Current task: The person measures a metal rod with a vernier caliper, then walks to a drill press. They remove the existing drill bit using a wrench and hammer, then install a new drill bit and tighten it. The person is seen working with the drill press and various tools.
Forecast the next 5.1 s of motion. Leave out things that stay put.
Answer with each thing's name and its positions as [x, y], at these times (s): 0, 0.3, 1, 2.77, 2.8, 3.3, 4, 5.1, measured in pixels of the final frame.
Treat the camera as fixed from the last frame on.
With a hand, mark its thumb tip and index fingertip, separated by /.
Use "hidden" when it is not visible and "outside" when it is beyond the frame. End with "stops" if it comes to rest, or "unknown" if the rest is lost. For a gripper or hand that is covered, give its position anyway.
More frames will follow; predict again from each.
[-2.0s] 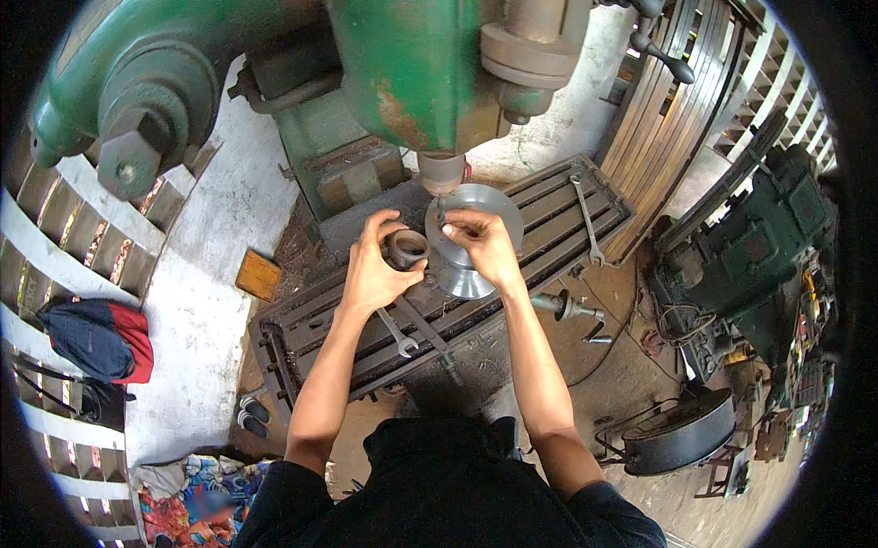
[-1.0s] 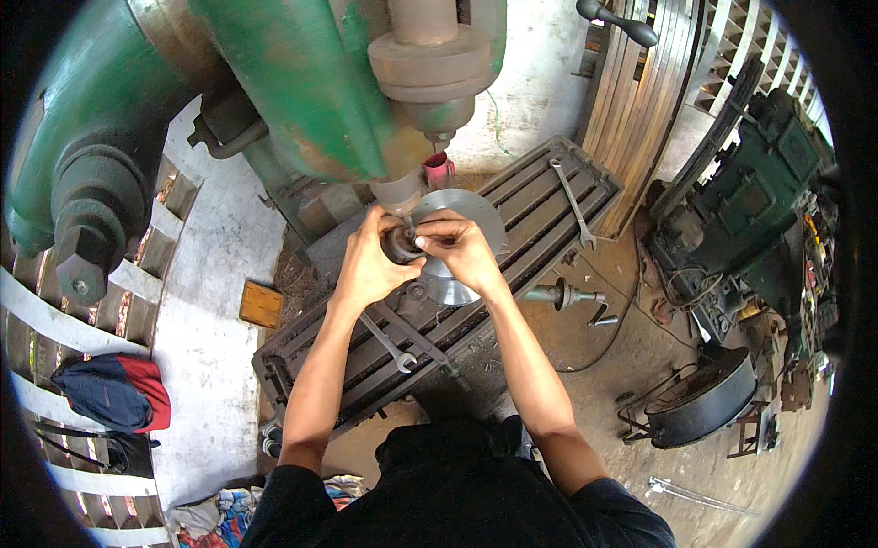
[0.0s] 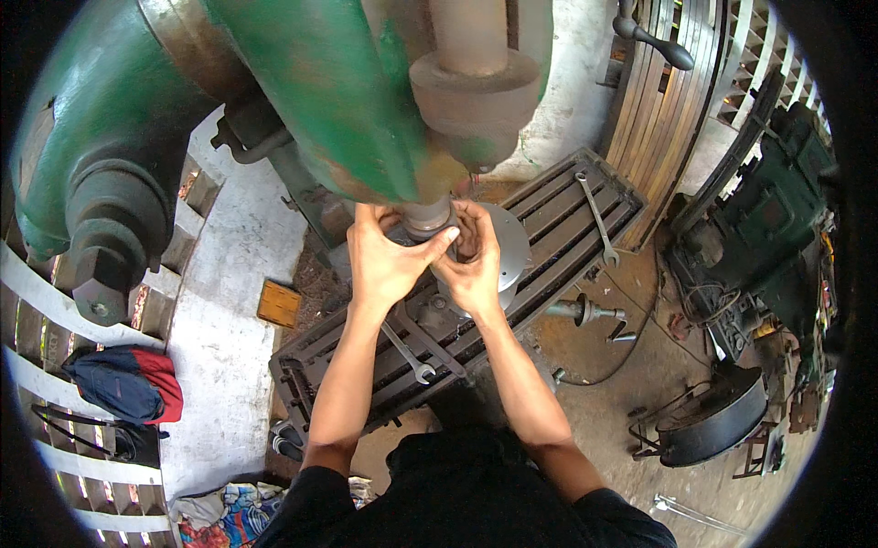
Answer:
left hand: [451, 236]/[402, 191] [439, 256]/[437, 190] [463, 237]/[446, 195] [461, 241]/[449, 204] [459, 241]/[448, 201] [450, 240]/[419, 191] [468, 238]/[440, 192] [427, 245]/[399, 193]
right hand: [420, 251]/[452, 203] [446, 247]/[437, 198] [456, 237]/[433, 200] [456, 241]/[458, 211] [453, 243]/[461, 211] [470, 224]/[445, 210] [441, 245]/[454, 212] [419, 251]/[441, 201]

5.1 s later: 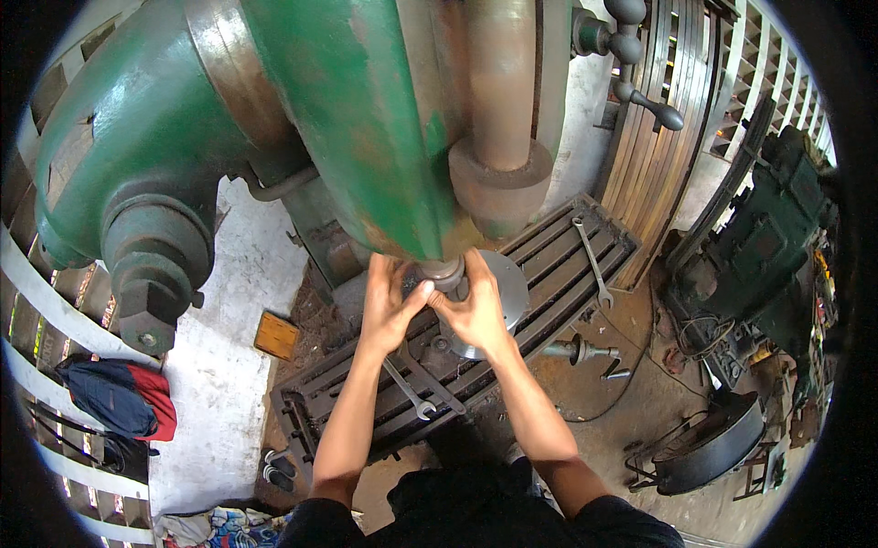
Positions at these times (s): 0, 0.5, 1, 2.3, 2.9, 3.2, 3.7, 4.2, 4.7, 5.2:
left hand: [436, 290]/[410, 240] [450, 292]/[424, 251] [465, 298]/[455, 240] [420, 338]/[398, 278] [473, 274]/[461, 253] [461, 297]/[464, 259] [475, 259]/[455, 247] [472, 250]/[454, 232] [457, 258]/[457, 238] [444, 238]/[435, 219]
right hand: [426, 296]/[448, 249] [468, 264]/[452, 256] [446, 290]/[444, 269] [439, 286]/[440, 280] [445, 286]/[445, 282] [443, 286]/[446, 286] [445, 287]/[445, 278] [418, 280]/[443, 260] [428, 299]/[423, 274] [529, 357]/[539, 305]

